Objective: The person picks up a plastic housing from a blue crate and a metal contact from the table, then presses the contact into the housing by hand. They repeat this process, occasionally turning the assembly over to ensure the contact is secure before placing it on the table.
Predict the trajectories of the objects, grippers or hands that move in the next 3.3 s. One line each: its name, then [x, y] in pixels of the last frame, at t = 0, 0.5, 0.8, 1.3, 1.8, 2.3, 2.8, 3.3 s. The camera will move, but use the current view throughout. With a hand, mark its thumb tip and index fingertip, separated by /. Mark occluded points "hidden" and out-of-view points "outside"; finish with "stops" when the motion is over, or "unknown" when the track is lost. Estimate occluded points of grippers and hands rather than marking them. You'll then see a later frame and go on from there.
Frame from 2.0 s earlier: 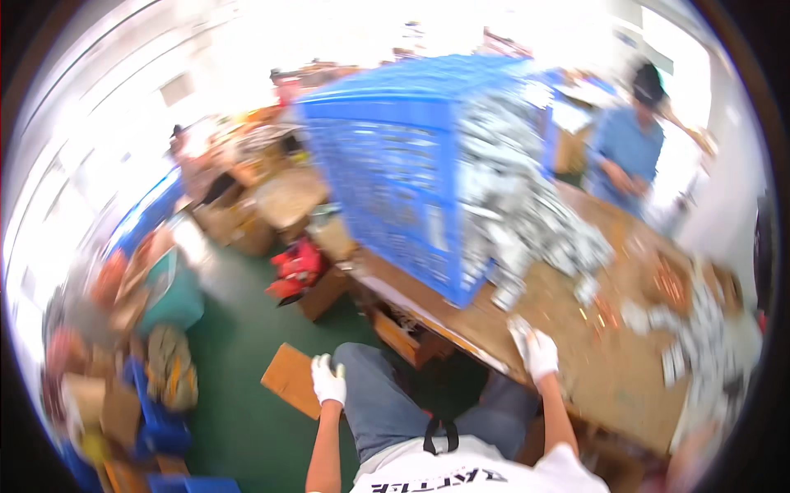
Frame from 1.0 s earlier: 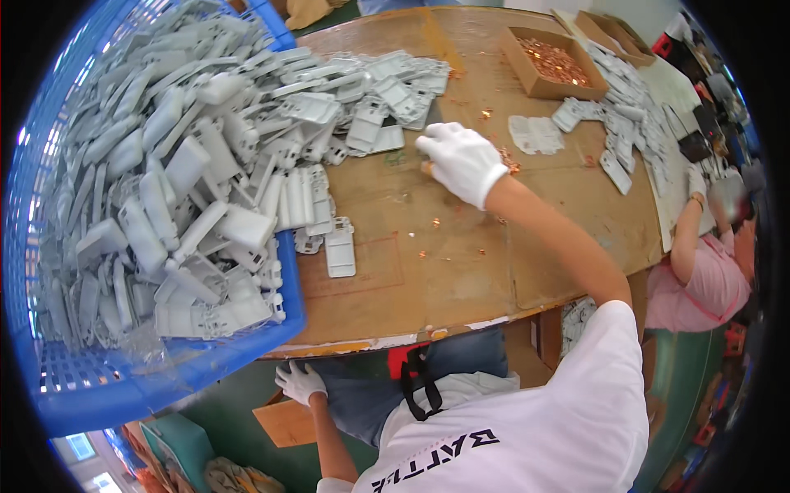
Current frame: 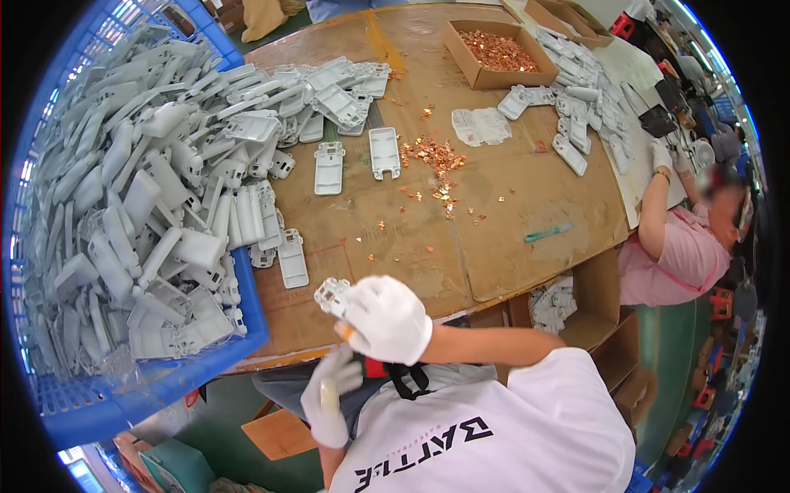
white plastic housing: [336, 298] [352, 286] [352, 281] [371, 267] [360, 292] [344, 307] [358, 290] [357, 301]
left hand: [333, 381]/[337, 353] [353, 279]/[358, 265] [349, 273]/[356, 264] [372, 260]/[377, 246] [352, 283]/[354, 266] [330, 309]/[329, 288] [337, 297]/[335, 277] [345, 304]/[341, 286]
right hand: [345, 327]/[345, 313] [465, 243]/[458, 231] [474, 212]/[462, 203] [485, 190]/[483, 190] [395, 266]/[385, 265] [345, 302]/[339, 301] [355, 283]/[350, 278] [350, 290]/[339, 281]

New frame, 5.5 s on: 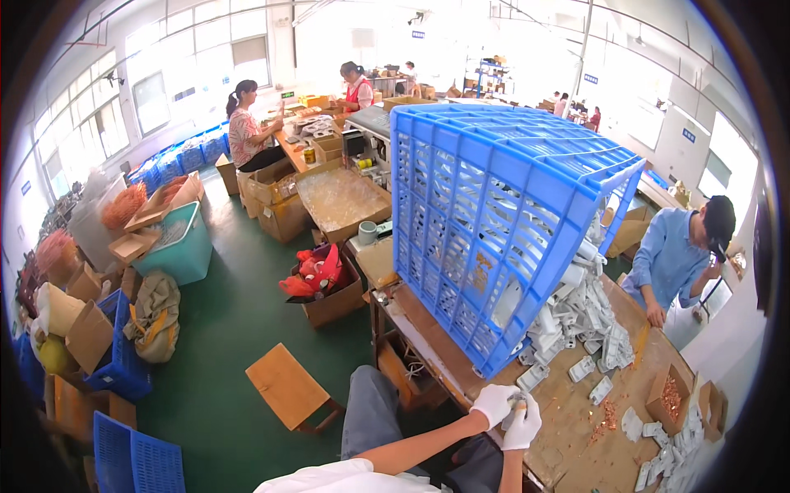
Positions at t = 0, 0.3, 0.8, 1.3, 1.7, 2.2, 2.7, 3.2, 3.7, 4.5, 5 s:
white plastic housing: [515, 407] [515, 404] [510, 403] [507, 408] [498, 401] [501, 390] [492, 384] [603, 424] hidden hidden hidden
white plastic housing: [532, 377] [532, 377] [532, 377] [532, 377] [532, 377] [532, 377] [532, 377] [532, 377] [532, 377] [522, 394] [534, 420]
left hand: [516, 399]/[517, 393] [514, 399]/[518, 393] [510, 396]/[515, 393] [506, 396]/[512, 395] [499, 391]/[505, 389] [501, 388]/[506, 387] [489, 391]/[499, 378] [499, 388]/[511, 369] [507, 400]/[521, 379] [514, 394]/[526, 373] [524, 419]/[545, 398]
right hand: [523, 403]/[523, 394] [521, 404]/[526, 389] [508, 419]/[514, 403] [502, 423]/[505, 408] [495, 410]/[500, 401] [499, 404]/[502, 399] [491, 397]/[494, 393] [595, 429]/[593, 427] [616, 460]/[618, 453] [591, 464]/[594, 460] [585, 465]/[587, 462]

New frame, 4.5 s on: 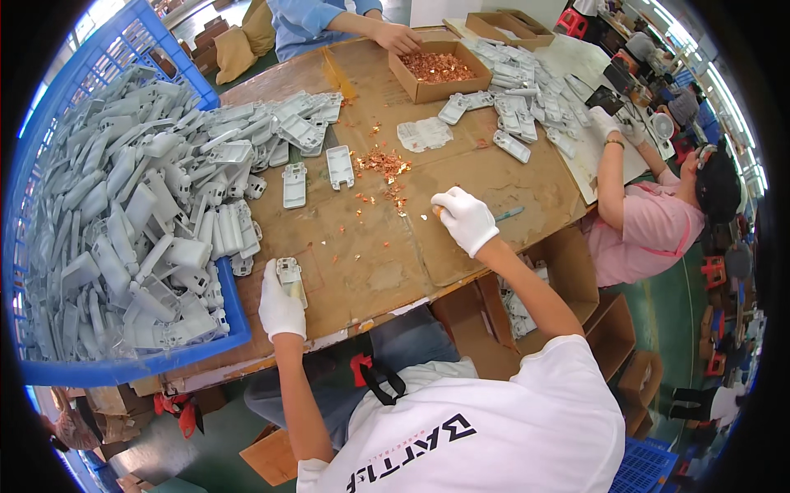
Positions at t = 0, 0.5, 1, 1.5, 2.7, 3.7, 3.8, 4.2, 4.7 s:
white plastic housing: [290, 282] [323, 290] [347, 286] [336, 288] [173, 399] hidden hidden hidden hidden
white plastic housing: [294, 185] [294, 185] [294, 185] [294, 185] [294, 185] [294, 185] [294, 185] [284, 187] [383, 228]
left hand: [290, 285]/[270, 262] [322, 291]/[303, 259] [348, 286]/[325, 257] [344, 288]/[318, 266] [182, 410]/[175, 408] [323, 293]/[320, 284] [319, 256]/[313, 245] [271, 180]/[268, 182] [379, 235]/[369, 215]
right hand: [439, 212]/[437, 206] [437, 213]/[436, 208] [433, 213]/[429, 211] [351, 274]/[342, 268] [393, 249]/[390, 242] [394, 259]/[388, 255] [394, 259]/[388, 256] [353, 269]/[354, 266] [397, 226]/[395, 217]

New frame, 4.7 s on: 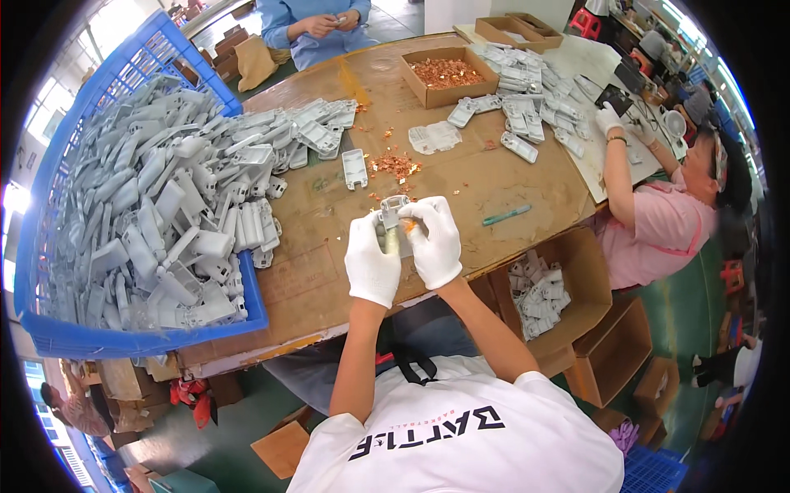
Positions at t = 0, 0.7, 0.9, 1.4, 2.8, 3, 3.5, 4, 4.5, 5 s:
white plastic housing: [395, 224] [404, 247] [402, 251] [401, 249] [390, 254] [387, 252] [383, 254] [385, 257] [462, 172] hidden
left hand: [392, 231]/[382, 212] [403, 264]/[391, 235] [402, 266]/[392, 236] [396, 253]/[392, 239] [379, 253]/[377, 240] [375, 248]/[373, 238] [374, 245]/[372, 234] [383, 247]/[378, 239] [371, 244]/[359, 216] [419, 274]/[407, 245]
right hand: [409, 223]/[407, 214] [405, 232]/[413, 217] [406, 238]/[404, 230] [408, 243]/[405, 234] [397, 252]/[388, 240] [394, 254]/[385, 238] [393, 258]/[384, 236] [403, 263]/[389, 235] [472, 170]/[475, 154] [457, 187]/[461, 152]

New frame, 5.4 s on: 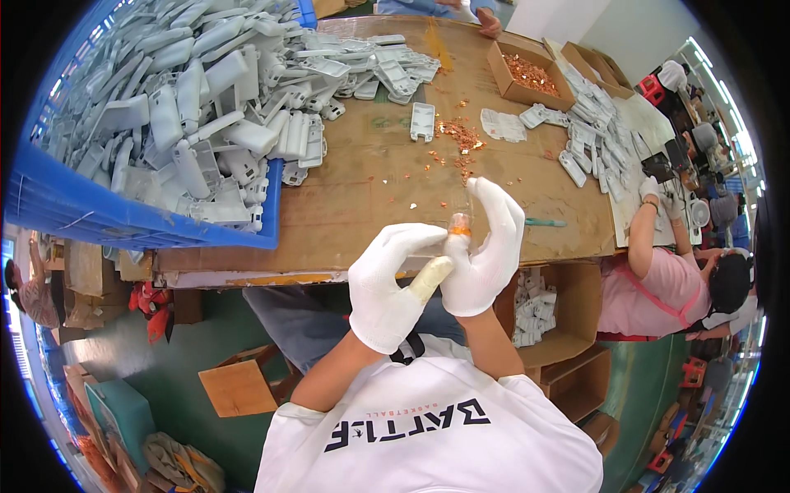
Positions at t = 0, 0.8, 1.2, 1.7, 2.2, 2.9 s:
left hand: [445, 265]/[438, 235] [428, 263]/[431, 247] [425, 264]/[430, 246] [451, 296]/[455, 269] [452, 322]/[460, 287] [448, 301]/[448, 260]
right hand: [461, 223]/[479, 184] [458, 232]/[476, 202] [457, 234]/[475, 203] [451, 253]/[458, 253] [485, 258]/[501, 217] [443, 227]/[468, 209]

